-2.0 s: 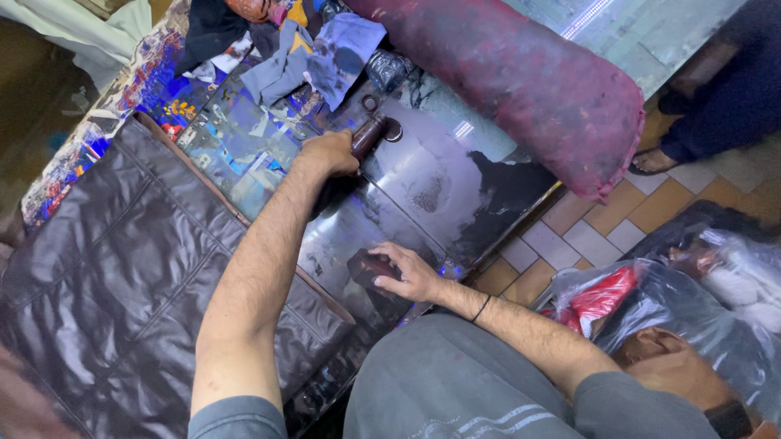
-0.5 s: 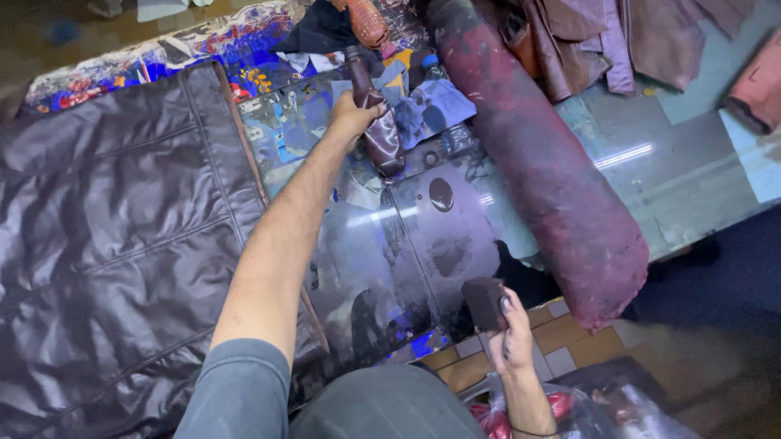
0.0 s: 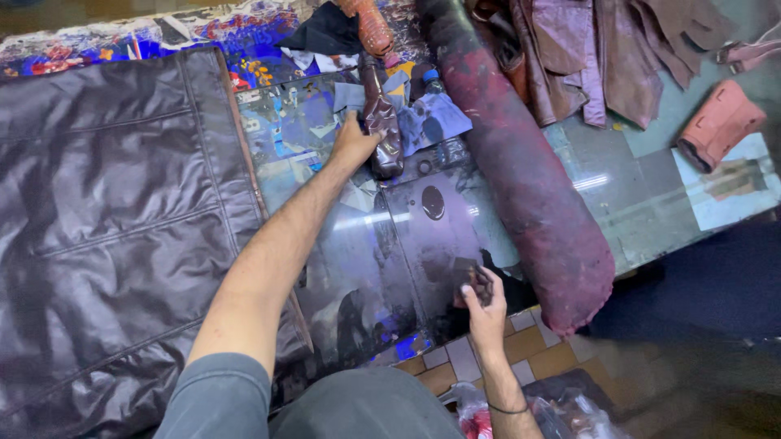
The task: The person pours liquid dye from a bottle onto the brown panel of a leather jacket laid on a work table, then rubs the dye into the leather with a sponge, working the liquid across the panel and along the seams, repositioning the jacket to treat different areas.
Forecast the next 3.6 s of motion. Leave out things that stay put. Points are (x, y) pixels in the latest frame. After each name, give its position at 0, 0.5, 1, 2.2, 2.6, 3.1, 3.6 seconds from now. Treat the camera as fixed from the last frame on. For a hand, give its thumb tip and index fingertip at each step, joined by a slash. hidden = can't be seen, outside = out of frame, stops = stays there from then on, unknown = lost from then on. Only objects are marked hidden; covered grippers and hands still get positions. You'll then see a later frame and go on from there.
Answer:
dye-stained sponge: (471, 279) (453, 254) (454, 244) (454, 244) (454, 244) hidden hidden
brown leather jacket: (67, 250) (67, 250) (67, 250) outside outside outside outside
left hand: (391, 128)/(363, 107) (338, 270)/(333, 241) (342, 368)/(342, 355) outside outside outside outside
right hand: (467, 286)/(477, 267) (440, 270)/(469, 243) (345, 298)/(360, 263) (333, 303)/(366, 280) (353, 289)/(371, 265) (300, 195)/(319, 168) (282, 192)/(297, 171)

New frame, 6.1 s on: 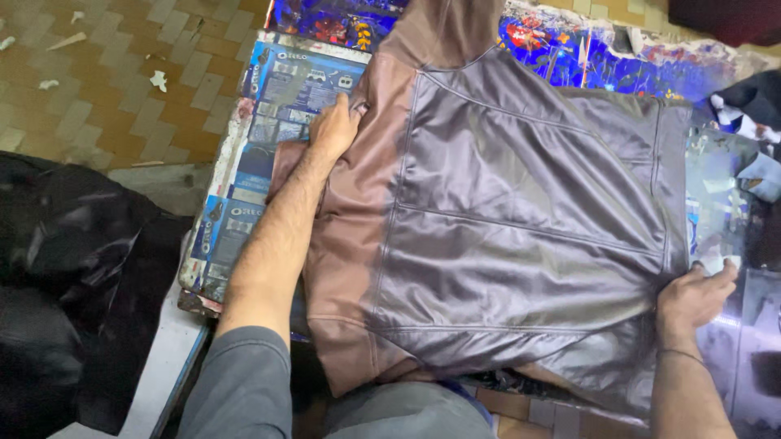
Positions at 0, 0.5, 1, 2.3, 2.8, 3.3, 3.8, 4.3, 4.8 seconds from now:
dye-stained sponge: hidden hidden hidden outside outside outside outside (510, 209) (456, 72)
brown leather jacket: (494, 224) (509, 246) (518, 238) (520, 251) (520, 251) (520, 251) (520, 251) (520, 251) (496, 231)
left hand: (366, 109)/(347, 99) (362, 121)/(338, 100) (384, 77)/(371, 50) (425, 214)/(409, 183) (428, 209)/(410, 176) (427, 214)/(408, 180) (419, 206)/(401, 172) (441, 222)/(421, 187) (403, 99)/(410, 81)
right hand: (706, 262)/(740, 254) (719, 280)/(755, 267) (722, 283)/(754, 270) outside (772, 374)/(778, 363) outside outside (524, 225)/(518, 207) (472, 83)/(473, 59)

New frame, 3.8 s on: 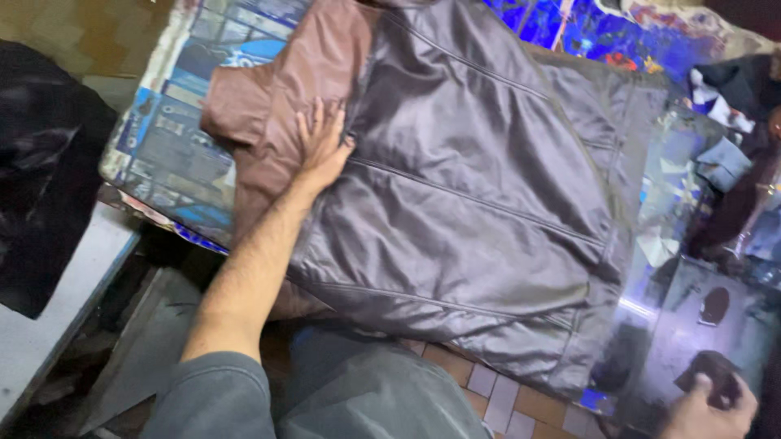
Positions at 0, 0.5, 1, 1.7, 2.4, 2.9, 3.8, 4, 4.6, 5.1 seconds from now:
dye-stained sponge: (710, 377) (446, 149) outside (365, 43) (379, 39) (379, 43) (401, 53) (369, 35) (360, 24) (348, 19)
brown leather jacket: (445, 191) (445, 191) (414, 163) (431, 194) stops
left hand: (357, 137)/(343, 97) (374, 156)/(361, 116) (351, 9)/outside (338, 55)/(364, 11) (335, 51)/(364, 6) (338, 26)/(360, 5) (341, 3)/outside (348, 4)/outside outside/(366, 2) outside/(364, 4)
right hand: (695, 375)/(721, 366) (450, 165)/(451, 148) outside (357, 47)/(368, 30) (370, 41)/(383, 24) (369, 41)/(384, 27) (394, 48)/(412, 39) (359, 35)/(377, 20) (350, 21)/(362, 11) (343, 14)/(356, 4)

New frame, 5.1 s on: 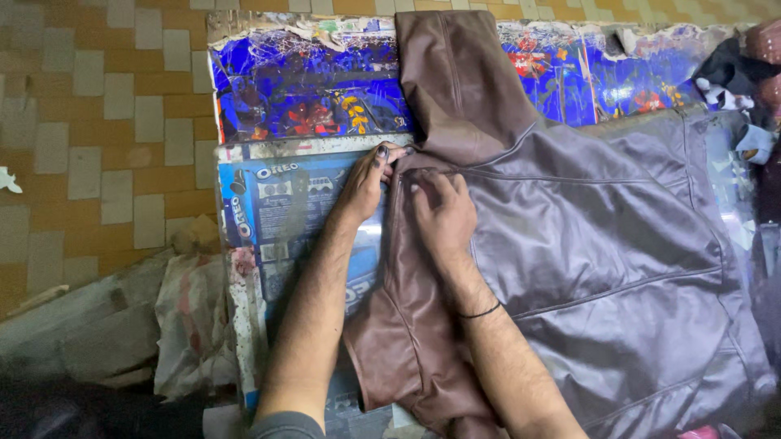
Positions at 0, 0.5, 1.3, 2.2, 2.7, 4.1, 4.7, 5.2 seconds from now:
dye-stained sponge: (430, 190) (449, 186) (460, 186) (448, 197) (417, 210) (409, 260) (407, 300) (419, 189)
left hand: (379, 150)/(406, 152) (381, 151)/(402, 155) (401, 166)/(405, 153) (398, 159)/(403, 146) (389, 287)/(369, 257) (379, 306)/(355, 291) (377, 310)/(352, 294) (374, 308)/(348, 294)
right hand: (421, 188)/(430, 173) (440, 192)/(442, 175) (448, 206)/(442, 186) (452, 215)/(434, 204) (436, 225)/(409, 213) (428, 284)/(399, 275) (431, 310)/(402, 301) (431, 211)/(403, 201)

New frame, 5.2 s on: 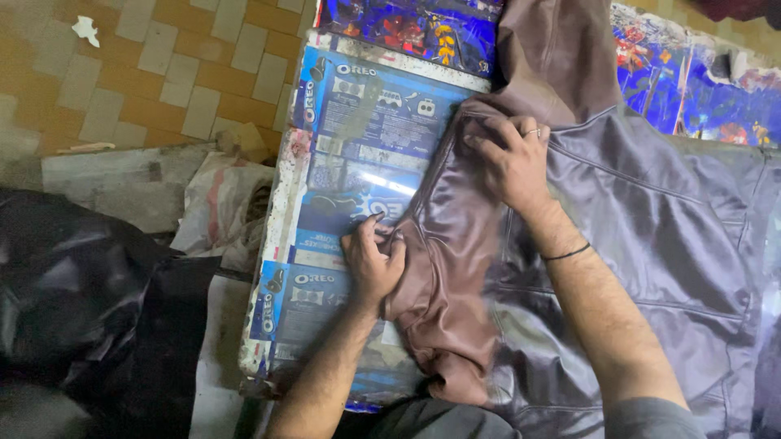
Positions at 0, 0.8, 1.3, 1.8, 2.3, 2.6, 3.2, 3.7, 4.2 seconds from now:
dye-stained sponge: (482, 137) (631, 294) outside outside outside (649, 269) (507, 179) (495, 198) (490, 179)
left hand: (398, 237)/(381, 214) (366, 231)/(353, 202) unknown
right hand: (485, 163)/(463, 143) (626, 305)/(650, 285) outside outside outside (640, 275)/(658, 256) (513, 181)/(495, 164) (509, 204)/(486, 185) (497, 186)/(477, 169)

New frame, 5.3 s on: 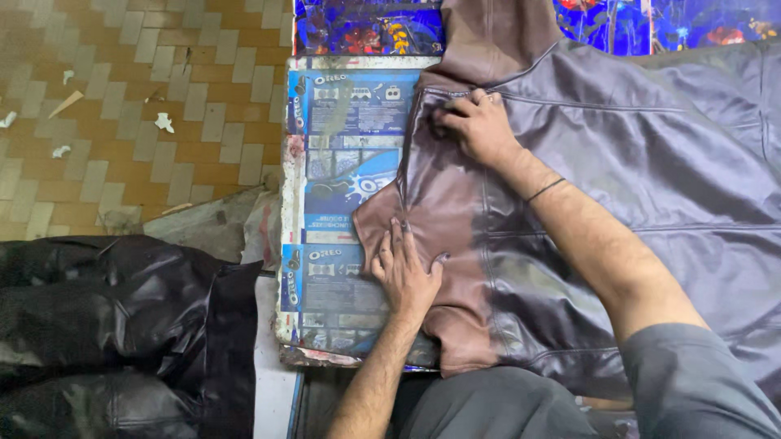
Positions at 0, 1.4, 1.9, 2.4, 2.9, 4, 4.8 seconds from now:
dye-stained sponge: (447, 119) (425, 174) (418, 192) (440, 102) (458, 161) (469, 197) (421, 197)
left hand: (443, 258)/(404, 224) (380, 213)/(373, 217) (380, 213)/(374, 219) (380, 214)/(374, 220) (380, 215)/(375, 221) (425, 245)/(388, 209) (430, 249)/(381, 212)
right hand: (454, 143)/(432, 132) (432, 194)/(416, 188) (431, 195)/(416, 186) (439, 125)/(424, 116) (472, 169)/(450, 160) (485, 201)/(465, 191) (445, 196)/(425, 187)

